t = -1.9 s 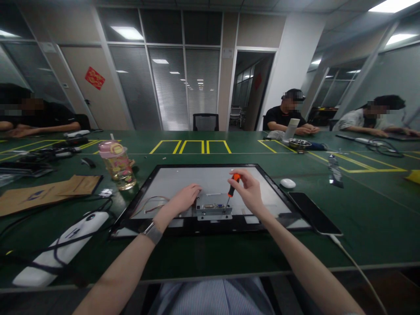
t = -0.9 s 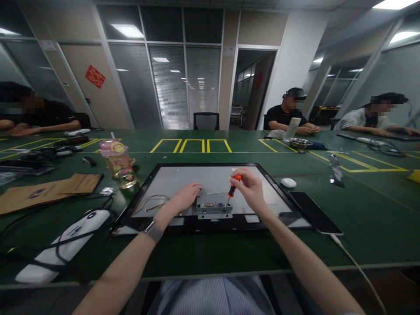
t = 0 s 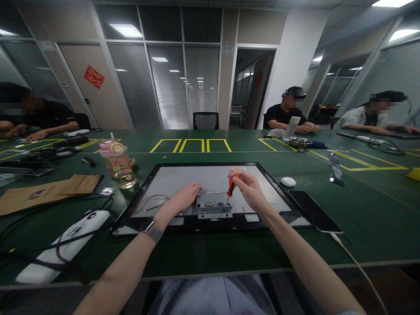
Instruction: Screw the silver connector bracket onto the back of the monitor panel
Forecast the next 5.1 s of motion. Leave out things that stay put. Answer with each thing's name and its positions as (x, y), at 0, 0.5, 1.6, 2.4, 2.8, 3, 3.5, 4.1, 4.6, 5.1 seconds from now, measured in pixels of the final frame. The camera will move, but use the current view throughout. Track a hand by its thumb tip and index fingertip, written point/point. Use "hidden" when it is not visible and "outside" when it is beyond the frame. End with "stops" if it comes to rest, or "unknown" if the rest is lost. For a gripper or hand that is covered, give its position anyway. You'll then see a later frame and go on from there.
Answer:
right hand: (234, 178)/(229, 176) (232, 179)/(226, 175) (234, 177)/(229, 177) (237, 174)/(229, 170) (233, 177)/(230, 175) (236, 177)/(228, 168) (235, 178)/(229, 168) (232, 180)/(229, 172) stops

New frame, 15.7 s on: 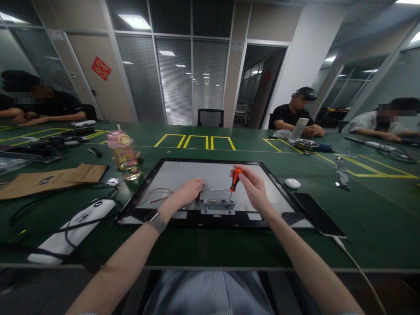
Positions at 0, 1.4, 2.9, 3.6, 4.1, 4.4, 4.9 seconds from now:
right hand: (240, 175)/(235, 167) (243, 177)/(235, 168) (242, 173)/(236, 169) (238, 177)/(237, 174) (238, 177)/(237, 174) (242, 173)/(238, 172) (242, 175)/(239, 176)

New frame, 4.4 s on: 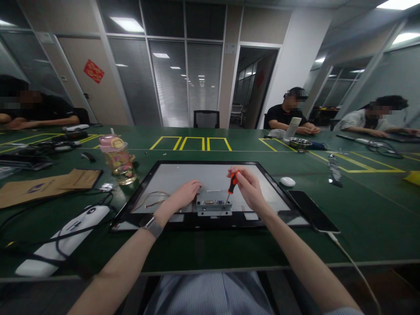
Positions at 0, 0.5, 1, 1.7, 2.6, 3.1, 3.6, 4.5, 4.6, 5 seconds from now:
right hand: (237, 174)/(233, 173) (237, 175)/(234, 177) (234, 177)/(230, 170) (239, 173)/(231, 172) (236, 177)/(229, 169) (232, 178)/(231, 170) (233, 178)/(231, 166) (231, 181)/(227, 168) stops

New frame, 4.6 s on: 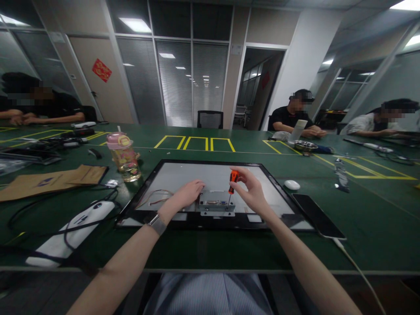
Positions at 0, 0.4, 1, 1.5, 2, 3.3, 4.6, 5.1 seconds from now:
orange and black screwdriver: (232, 186) (231, 185) (233, 184) (236, 180) (224, 187) (217, 189) stops
right hand: (233, 183)/(231, 169) (233, 183)/(231, 168) (234, 180)/(232, 166) (240, 174)/(245, 163) (228, 183)/(232, 173) (218, 186)/(218, 174) (217, 183)/(212, 173) (220, 182)/(214, 173)

